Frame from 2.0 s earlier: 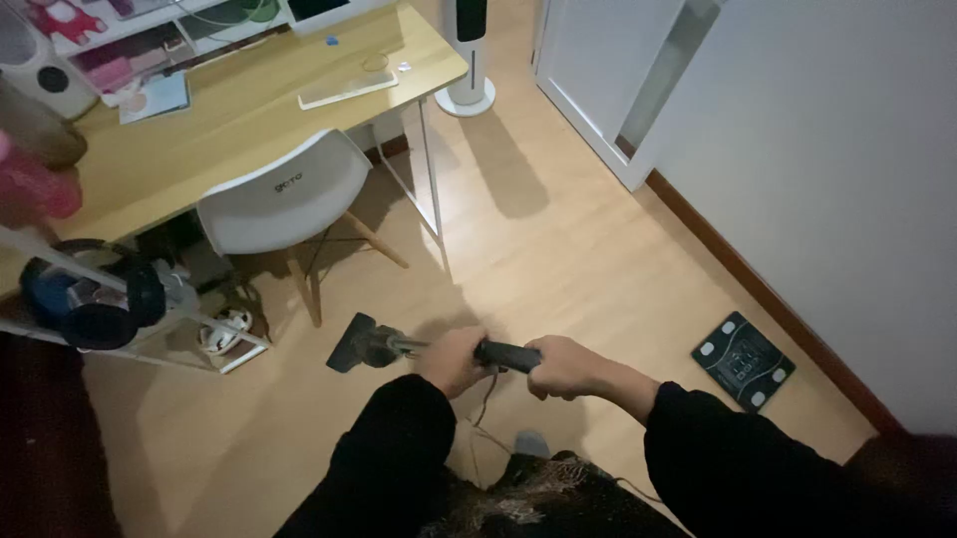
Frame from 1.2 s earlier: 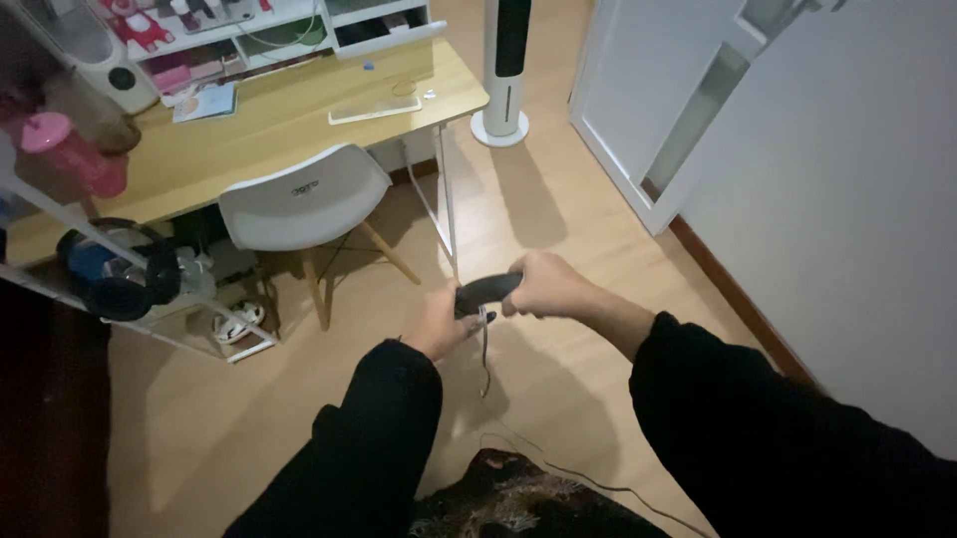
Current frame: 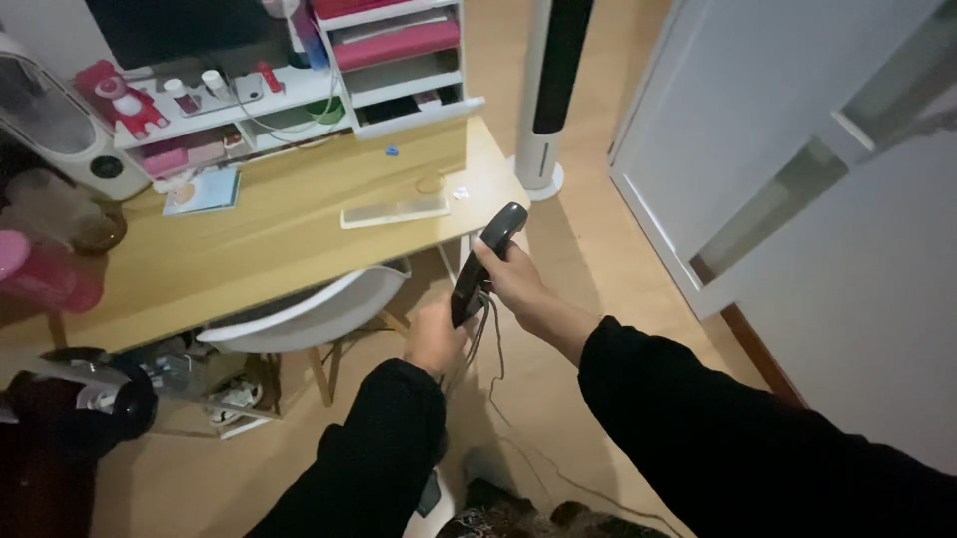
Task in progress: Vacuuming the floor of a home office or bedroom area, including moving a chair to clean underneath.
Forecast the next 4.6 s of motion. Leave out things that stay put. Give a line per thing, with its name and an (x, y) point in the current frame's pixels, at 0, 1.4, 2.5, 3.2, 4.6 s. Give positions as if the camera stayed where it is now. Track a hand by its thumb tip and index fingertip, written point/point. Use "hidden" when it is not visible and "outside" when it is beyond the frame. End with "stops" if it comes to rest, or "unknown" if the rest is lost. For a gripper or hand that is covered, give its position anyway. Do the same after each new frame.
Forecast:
black corded stick vacuum cleaner: (461, 311) (455, 269) (465, 283) (465, 271) (465, 271)
white chair with wooden legs: (307, 317) (307, 317) (307, 317) (300, 322) (303, 363)
left hand: (470, 322)/(460, 303) (471, 238)/(458, 232) (462, 254)/(442, 249) (297, 358)/(283, 329) (282, 434)/(266, 433)
right hand: (478, 241)/(475, 250) (454, 143)/(453, 157) (465, 193)/(484, 187) (346, 301)/(333, 280) (342, 387)/(321, 392)

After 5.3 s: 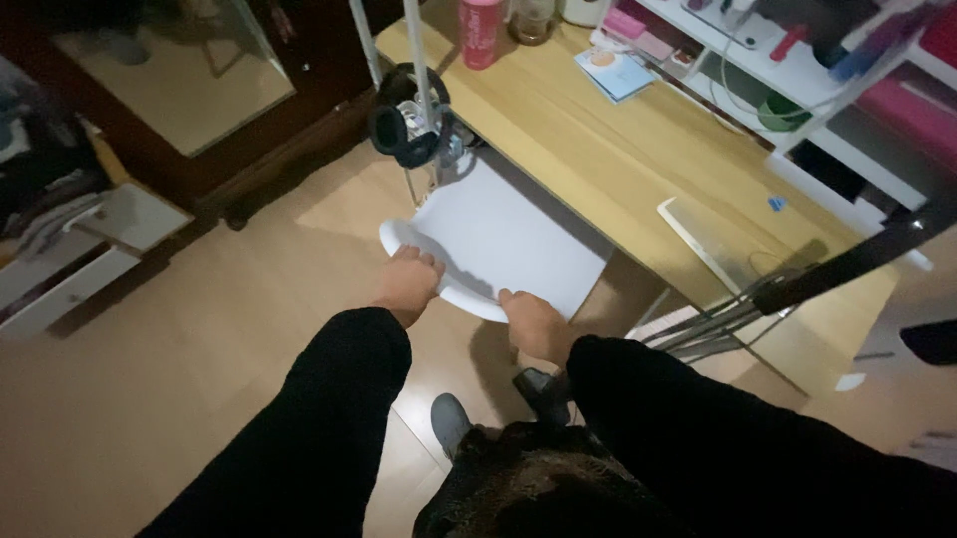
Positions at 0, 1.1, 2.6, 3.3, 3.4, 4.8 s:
white chair with wooden legs: (493, 251) (453, 277) (453, 303) (428, 317) (418, 325) (194, 450)
left hand: (432, 290)/(433, 272) (384, 325)/(386, 329) (376, 363)/(380, 360) (365, 389)/(362, 392) (350, 404)/(344, 406) outside
right hand: (512, 317)/(507, 307) (465, 361)/(445, 339) (488, 409)/(473, 359) (405, 415)/(396, 392) (394, 428)/(376, 396) (279, 461)/(269, 453)

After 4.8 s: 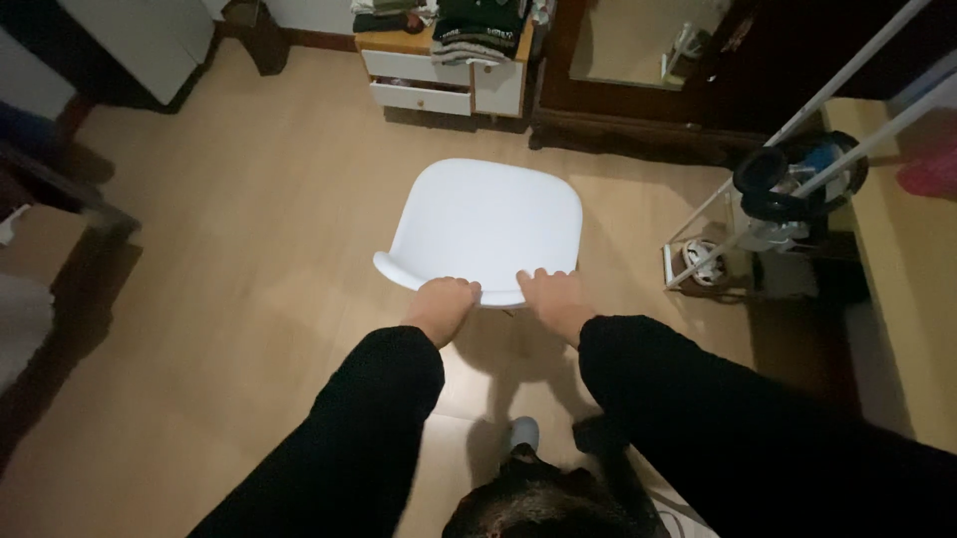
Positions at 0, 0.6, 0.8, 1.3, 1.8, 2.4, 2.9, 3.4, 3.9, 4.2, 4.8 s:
black corded stick vacuum cleaner: (628, 486) (628, 486) (628, 486) (628, 486) (628, 486) (628, 486) (628, 486) outside outside outside outside
white chair with wooden legs: (483, 239) (496, 222) (499, 218) (512, 214) stops
left hand: (464, 301)/(464, 301) (486, 266)/(490, 260) (507, 257)/(505, 248) (700, 421)/(746, 396) outside outside outside outside outside outside outside
right hand: (535, 293)/(531, 283) (616, 315)/(625, 299) (674, 393)/(687, 341) outside outside outside outside outside outside outside outside

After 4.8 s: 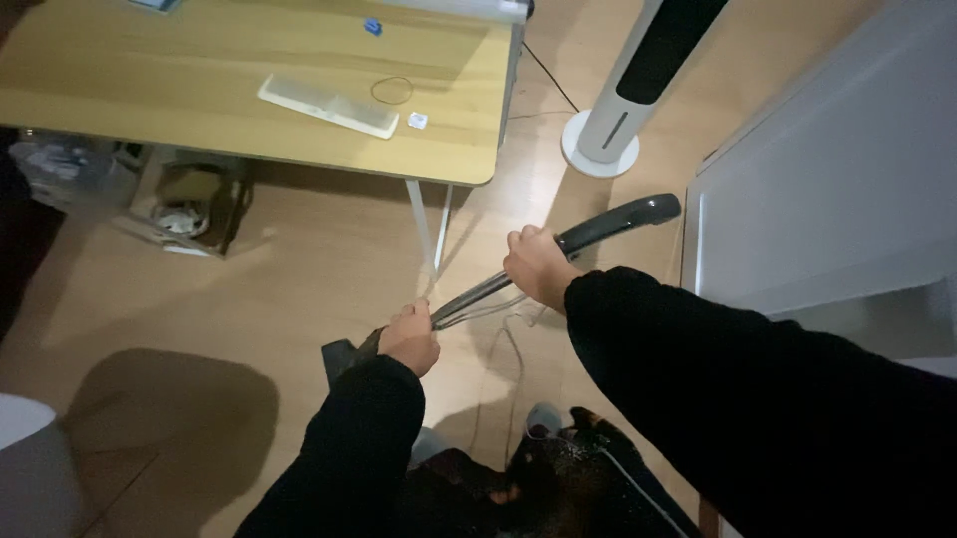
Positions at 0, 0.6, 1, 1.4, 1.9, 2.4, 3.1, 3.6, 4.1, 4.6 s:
black corded stick vacuum cleaner: (464, 302) (446, 308) (447, 311) (422, 302) (383, 308) (340, 317) (401, 340) (429, 351) (403, 312) (391, 251)
left hand: (427, 340)/(419, 316) (436, 360)/(424, 333) (453, 369)/(435, 338) (461, 375)/(449, 338) (366, 405)/(360, 366) (244, 454)/(247, 413) (297, 519)/(305, 477) outside/(337, 533) (289, 482)/(308, 447) (199, 326)/(231, 291)
right hand: (528, 273)/(532, 265) (554, 307)/(559, 295) (585, 308)/(602, 290) (543, 349)/(561, 333) (431, 401)/(440, 397) (249, 476)/(262, 481) outside outside outside (228, 360)/(250, 380)

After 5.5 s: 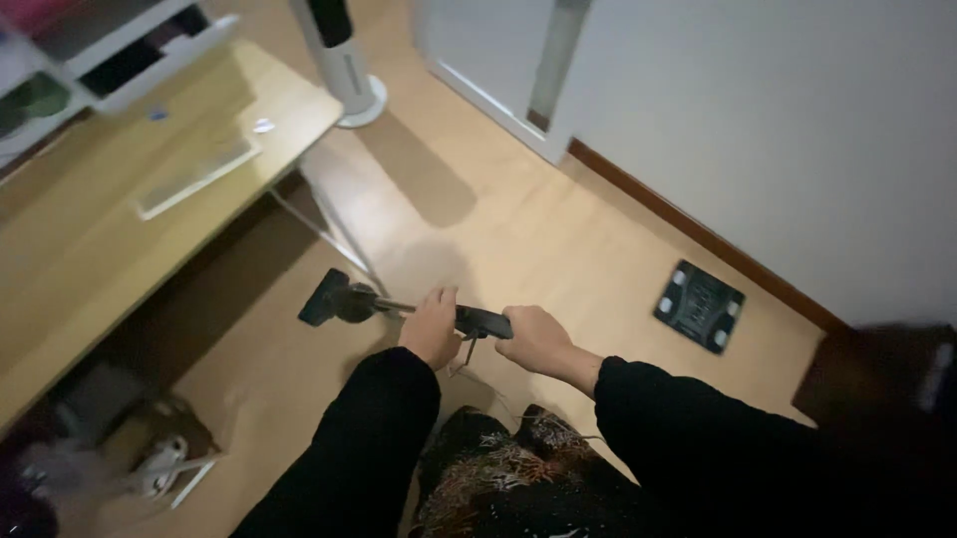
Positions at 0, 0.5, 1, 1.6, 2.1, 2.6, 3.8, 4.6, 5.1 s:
black corded stick vacuum cleaner: (396, 308) (484, 333) (409, 314) (326, 271) (362, 317) (463, 406) (358, 351) (332, 369) (340, 388)
left hand: (450, 335)/(453, 291) (564, 359)/(553, 348) (472, 349)/(471, 341) (380, 308)/(380, 296) (414, 348)/(419, 330) (523, 434)/(524, 416) (428, 389)/(438, 375) (422, 420)/(427, 393) (431, 431)/(438, 418)
right hand: (501, 344)/(513, 339) (600, 374)/(610, 372) (499, 372)/(511, 366) (385, 328)/(402, 320) (446, 373)/(456, 358) (559, 479)/(578, 465) (442, 437)/(473, 434) (429, 469)/(449, 456) (428, 511)/(451, 498)

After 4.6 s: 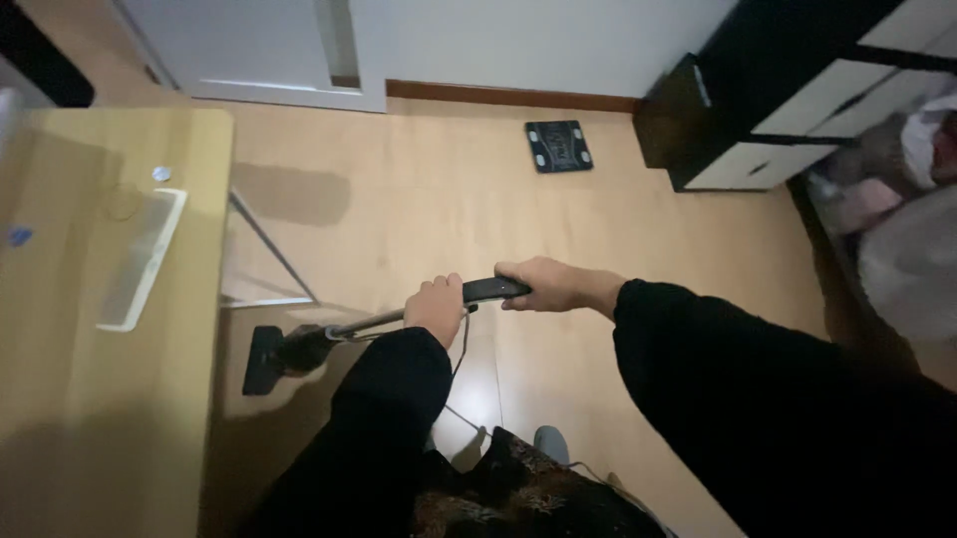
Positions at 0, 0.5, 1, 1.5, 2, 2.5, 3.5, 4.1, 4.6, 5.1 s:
black corded stick vacuum cleaner: (371, 323) (388, 336) (287, 351) (216, 360) (323, 330) (476, 330) (355, 321) (245, 320) (273, 323) (432, 322)
left hand: (463, 313)/(451, 291) (473, 320)/(471, 308) (373, 349)/(360, 328) (303, 365)/(288, 345) (390, 326)/(380, 305) (528, 317)/(522, 299) (411, 321)/(406, 302) (319, 312)/(315, 297) (334, 321)/(332, 307) (468, 324)/(468, 311)
right hand: (504, 308)/(509, 292) (525, 333)/(532, 314) (404, 352)/(407, 329) (331, 370)/(335, 344) (433, 315)/(437, 299) (600, 320)/(602, 302) (466, 313)/(466, 294) (362, 305)/(365, 289) (387, 314)/(385, 294) (540, 321)/(536, 303)

